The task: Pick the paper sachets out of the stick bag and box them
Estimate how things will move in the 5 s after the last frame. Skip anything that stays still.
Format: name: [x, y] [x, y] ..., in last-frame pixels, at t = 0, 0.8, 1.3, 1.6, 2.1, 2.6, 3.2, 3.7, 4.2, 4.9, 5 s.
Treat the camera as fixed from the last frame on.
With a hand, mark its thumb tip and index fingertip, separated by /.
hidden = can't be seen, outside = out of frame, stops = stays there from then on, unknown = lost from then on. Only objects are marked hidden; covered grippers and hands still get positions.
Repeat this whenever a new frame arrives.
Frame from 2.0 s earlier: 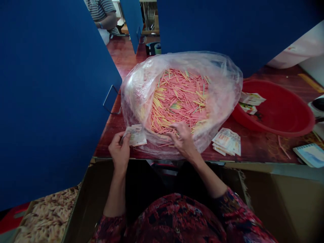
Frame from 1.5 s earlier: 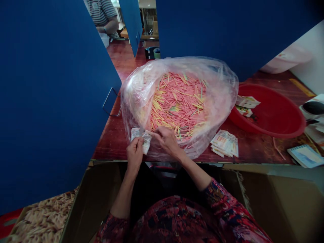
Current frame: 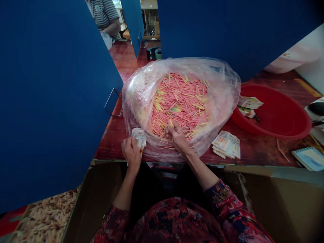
white printed sachet: [138, 136] [147, 133] [155, 130] [163, 139] [165, 143] [167, 141] [166, 141] [167, 138] [196, 141] [227, 143] [227, 143]
small bunch of pink and yellow sticks: [171, 129] [173, 131] [166, 140] [177, 127] [171, 127] [174, 127] [167, 136] hidden hidden hidden hidden
right hand: [167, 127]/[171, 129] [172, 125]/[172, 123] [165, 128]/[169, 131] [179, 116]/[180, 121] [175, 117]/[173, 121] [178, 118]/[176, 122] [165, 135]/[163, 125] [173, 130]/[176, 132] [201, 131]/[199, 135] [192, 131]/[192, 127] [175, 130]/[177, 126]

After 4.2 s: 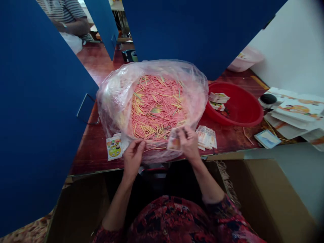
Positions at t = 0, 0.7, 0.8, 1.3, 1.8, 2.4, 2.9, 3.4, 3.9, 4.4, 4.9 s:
white printed sachet: [175, 140] [205, 136] stops
sachet with yellow cartoon print: [114, 148] [113, 145] [113, 146] [104, 147] [129, 138] [129, 135] [121, 140] [134, 132] [140, 133] [135, 140] [144, 145]
left hand: [143, 143]/[144, 142] [116, 146]/[107, 144] [116, 145]/[107, 144] [105, 146]/[104, 147] [127, 134]/[126, 131] [128, 132]/[127, 130] [122, 137]/[120, 135] [132, 129]/[132, 128] [139, 129]/[138, 129] [134, 137]/[133, 135] [141, 140]/[142, 142]
right hand: [178, 129]/[177, 133] [172, 130]/[172, 127] [157, 131]/[159, 127] [153, 128]/[153, 128] [160, 126]/[157, 126] [147, 128]/[146, 130] [145, 124]/[144, 124] unknown

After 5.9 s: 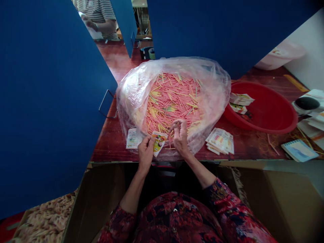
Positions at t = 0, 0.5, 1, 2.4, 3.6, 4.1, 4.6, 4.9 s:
sachet with yellow cartoon print: [159, 142] [160, 142] [158, 145] [159, 135] [214, 138] stops
small bunch of pink and yellow sticks: [174, 128] [172, 129] [159, 137] hidden hidden hidden hidden hidden
left hand: [155, 137]/[156, 139] [156, 137]/[157, 140] [156, 138]/[157, 141] [155, 135]/[155, 132] [133, 139]/[128, 138] [126, 138]/[123, 138] [125, 140]/[124, 139] [123, 139]/[122, 138]
right hand: [174, 125]/[173, 125] [171, 124]/[169, 127] [157, 134]/[164, 139] [161, 132]/[165, 131] [220, 130]/[222, 129] [171, 139]/[164, 134] [167, 137]/[164, 136] [170, 129]/[169, 129]

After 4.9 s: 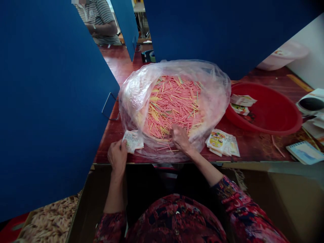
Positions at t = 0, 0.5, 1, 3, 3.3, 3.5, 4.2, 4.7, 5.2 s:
white printed sachet: [131, 141] [122, 136] [132, 137] [153, 131] [160, 140] [160, 140] [162, 145] [165, 146] [162, 142]
small bunch of pink and yellow sticks: hidden hidden [173, 130] [167, 134] [167, 132] [167, 130] [174, 131] [168, 130] [164, 133]
left hand: [125, 141]/[124, 140] [116, 139]/[118, 135] [129, 139]/[131, 138] [150, 133]/[152, 132] [158, 138]/[159, 137] [159, 139]/[160, 137] [160, 143]/[162, 140] [163, 144]/[165, 140] [160, 140]/[163, 137]
right hand: [172, 131]/[171, 131] [168, 131]/[168, 130] [169, 123]/[171, 125] [167, 134]/[166, 135] unknown

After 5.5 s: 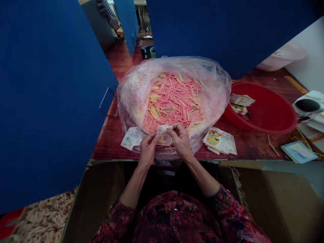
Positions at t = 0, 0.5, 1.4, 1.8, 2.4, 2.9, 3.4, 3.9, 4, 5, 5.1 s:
white printed sachet: [164, 136] [171, 140] [217, 140] stops
white printed sachet: [130, 138] [130, 138] [131, 138] [137, 139] [151, 149] [140, 140] [136, 135] [155, 130] [157, 131] [155, 138] [157, 140]
small bunch of pink and yellow sticks: hidden hidden hidden hidden hidden hidden [167, 127] [158, 144] [158, 145] [167, 131] [167, 127]
left hand: [160, 135]/[159, 132] [165, 139]/[166, 138] [127, 137]/[124, 136] [136, 144]/[135, 145] [152, 147]/[149, 149] [139, 142]/[138, 143] [137, 137]/[139, 138] [154, 127]/[156, 133] [155, 129]/[156, 135] [150, 138]/[151, 136] [153, 140]/[154, 137]
right hand: [166, 131]/[169, 132] [173, 131]/[173, 135] [194, 129]/[194, 128] [143, 142]/[143, 136] [151, 141]/[154, 146] [160, 129]/[161, 128] [166, 126]/[164, 127] [151, 137]/[155, 141] [151, 136]/[154, 142] [168, 123]/[167, 123] [170, 119]/[169, 119]

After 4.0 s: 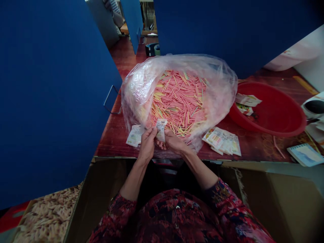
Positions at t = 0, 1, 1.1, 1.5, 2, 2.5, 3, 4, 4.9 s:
white printed sachet: [161, 130] [158, 137] [160, 139] [162, 140] [162, 140] [164, 140] [163, 139] [174, 142] [221, 139]
small bunch of pink and yellow sticks: [161, 143] [171, 129] [171, 126] [167, 128] [167, 129] [169, 130] [163, 133] hidden hidden
left hand: [159, 127]/[160, 133] [154, 136]/[155, 134] [156, 138]/[157, 135] [158, 139]/[159, 136] [157, 138]/[159, 135] [159, 138]/[160, 135] [161, 135]/[161, 133] [169, 139]/[168, 139] [129, 135]/[128, 135]
right hand: [155, 134]/[158, 140] [172, 121]/[171, 122] [174, 117]/[174, 117] [171, 118]/[169, 119] [171, 120]/[170, 121] [176, 123]/[172, 124] [163, 132]/[159, 127] [175, 131]/[174, 136] [183, 129]/[182, 126]

